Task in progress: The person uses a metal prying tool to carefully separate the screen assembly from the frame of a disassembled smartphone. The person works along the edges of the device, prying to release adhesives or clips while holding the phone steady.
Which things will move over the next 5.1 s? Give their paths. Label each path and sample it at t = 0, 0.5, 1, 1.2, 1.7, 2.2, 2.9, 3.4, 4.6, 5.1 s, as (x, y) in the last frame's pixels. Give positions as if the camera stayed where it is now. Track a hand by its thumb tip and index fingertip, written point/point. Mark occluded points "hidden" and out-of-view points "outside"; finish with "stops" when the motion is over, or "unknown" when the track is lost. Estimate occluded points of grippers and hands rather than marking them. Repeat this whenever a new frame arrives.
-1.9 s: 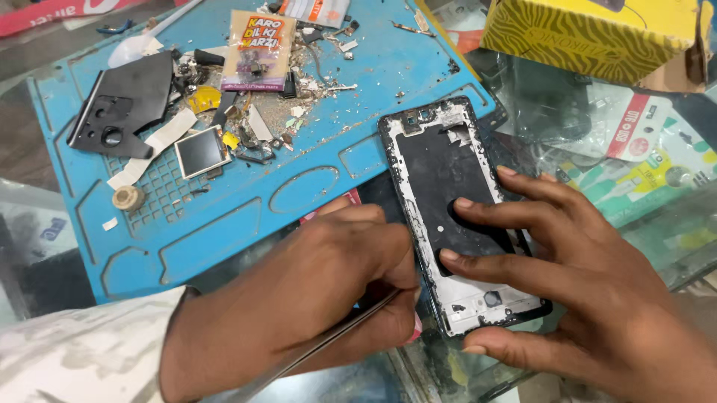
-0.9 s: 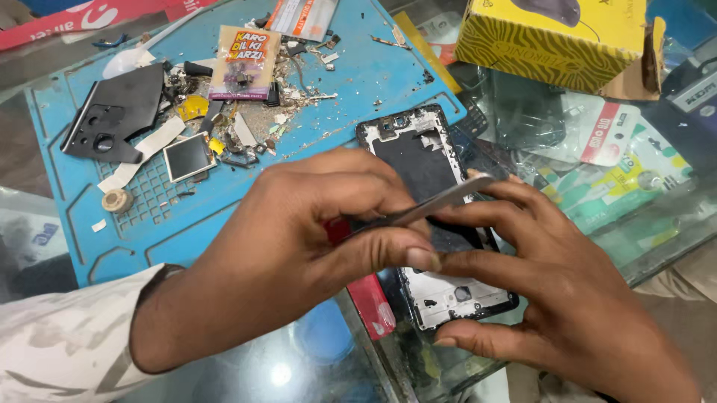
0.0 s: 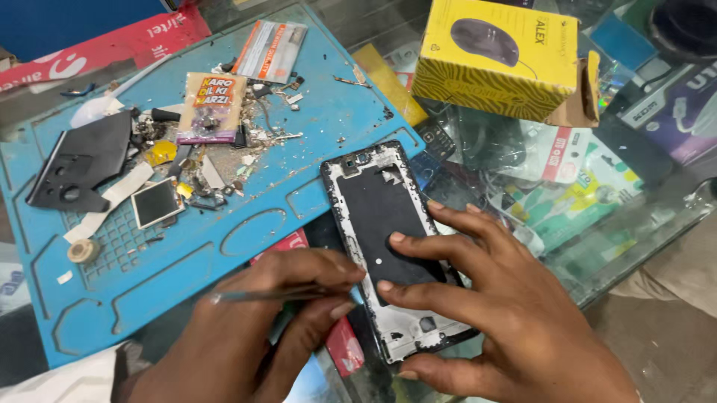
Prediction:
metal tweezers: (280, 294) (255, 307) (251, 257) (273, 257) (270, 256) (300, 249) (299, 235) (268, 310) (258, 310) (235, 335)
left hand: (336, 310)/(341, 274) (316, 300)/(305, 268) (298, 289)/(307, 255) (308, 289)/(321, 260) (319, 279)/(337, 282) (358, 309)/(363, 289) (352, 297)/(351, 281) (344, 324)/(345, 305) (337, 324)/(339, 305) (325, 324)/(325, 312)

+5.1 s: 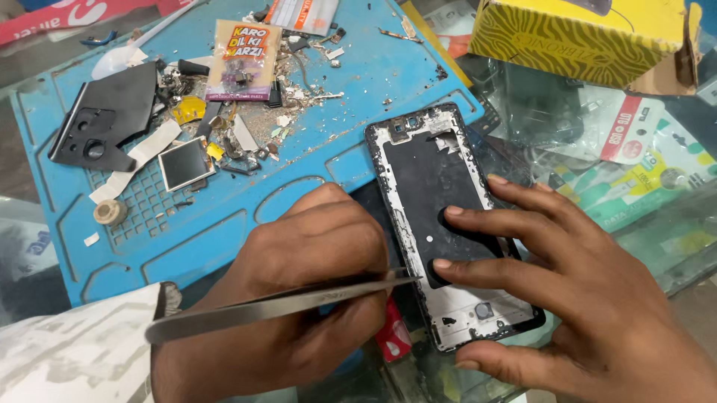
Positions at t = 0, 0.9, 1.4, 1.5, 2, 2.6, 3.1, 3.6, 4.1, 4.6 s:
metal tweezers: (280, 306) (299, 342) (332, 345) (345, 348) (346, 352) (344, 349) (352, 354) (350, 364) (340, 348) (370, 395)
left hand: (381, 298)/(383, 285) (392, 330)/(391, 300) (388, 336)/(387, 303) (396, 352)/(386, 315) (392, 348)/(387, 316) (397, 344)/(390, 306) (395, 351)/(394, 317) (389, 346)/(387, 317) (394, 321)/(391, 295) (395, 394)/(385, 368)

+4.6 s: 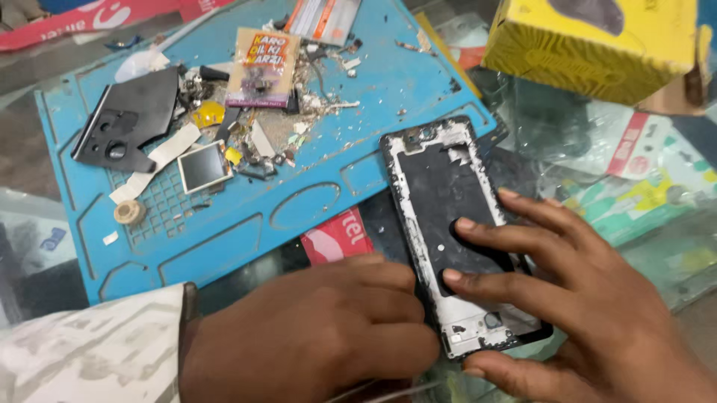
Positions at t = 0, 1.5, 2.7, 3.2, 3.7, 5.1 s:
metal tweezers: (387, 395) (305, 337) (309, 347) (337, 352) (321, 353) (339, 359)
left hand: (411, 395)/(402, 369) (407, 310)/(391, 285) (413, 358)/(390, 324) (417, 348)/(392, 318) (417, 352)/(394, 320) (404, 343)/(392, 317)
right hand: (475, 361)/(459, 283) (487, 362)/(455, 298) (469, 359)/(461, 266) (470, 359)/(457, 269) (469, 360)/(458, 272) (466, 360)/(451, 273)

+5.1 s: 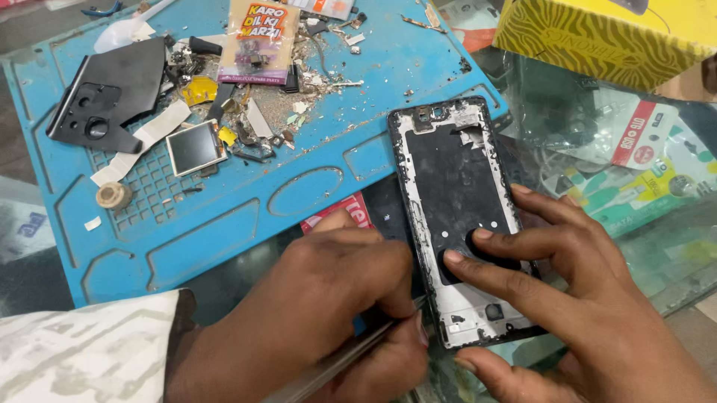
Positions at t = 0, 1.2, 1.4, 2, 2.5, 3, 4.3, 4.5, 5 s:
metal tweezers: (342, 359) (337, 363) (337, 366) (367, 385) (366, 380) (365, 384) (361, 391) (361, 393) (368, 383)
left hand: (410, 342)/(398, 315) (410, 353)/(398, 331) (411, 363)/(398, 339) (411, 380)/(398, 357) (411, 380)/(396, 349) (413, 382)/(403, 352) (411, 375)/(405, 345) (412, 380)/(406, 351) (420, 373)/(407, 355)

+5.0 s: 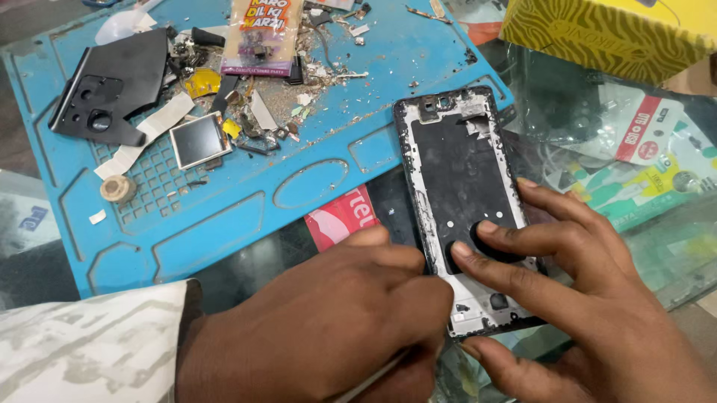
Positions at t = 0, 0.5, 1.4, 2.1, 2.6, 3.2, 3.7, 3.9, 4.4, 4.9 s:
metal tweezers: (372, 378) (380, 379) (384, 381) (371, 370) (368, 375) (366, 366) (347, 348) (361, 351) (366, 354) (348, 358)
left hand: (425, 368)/(412, 350) (415, 391)/(404, 365) (418, 391)/(404, 363) (416, 363)/(403, 336) (425, 360)/(404, 335) (414, 371)/(395, 348) (431, 338)/(403, 327) (416, 322)/(408, 309) (425, 354)/(392, 338) (427, 361)/(395, 344)

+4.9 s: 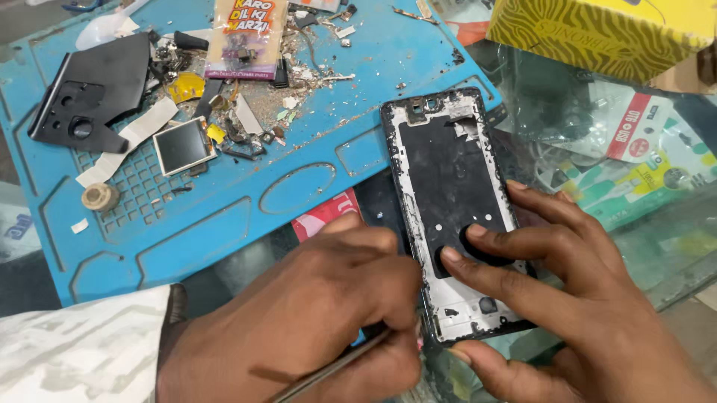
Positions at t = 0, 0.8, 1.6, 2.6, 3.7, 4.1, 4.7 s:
metal tweezers: (336, 365) (347, 367) (355, 378) (351, 375) (366, 384) (323, 350) (366, 391)
left hand: (414, 368)/(383, 350) (414, 362)/(386, 348) (403, 384)/(379, 367) (407, 382)/(384, 361) (407, 395)/(382, 375) (423, 338)/(390, 317) (403, 400)/(385, 376)
right hand: (468, 350)/(454, 266) (468, 350)/(454, 263) (467, 351)/(455, 265) (465, 350)/(453, 264) (466, 353)/(455, 266) (471, 353)/(453, 271) (481, 356)/(469, 298)

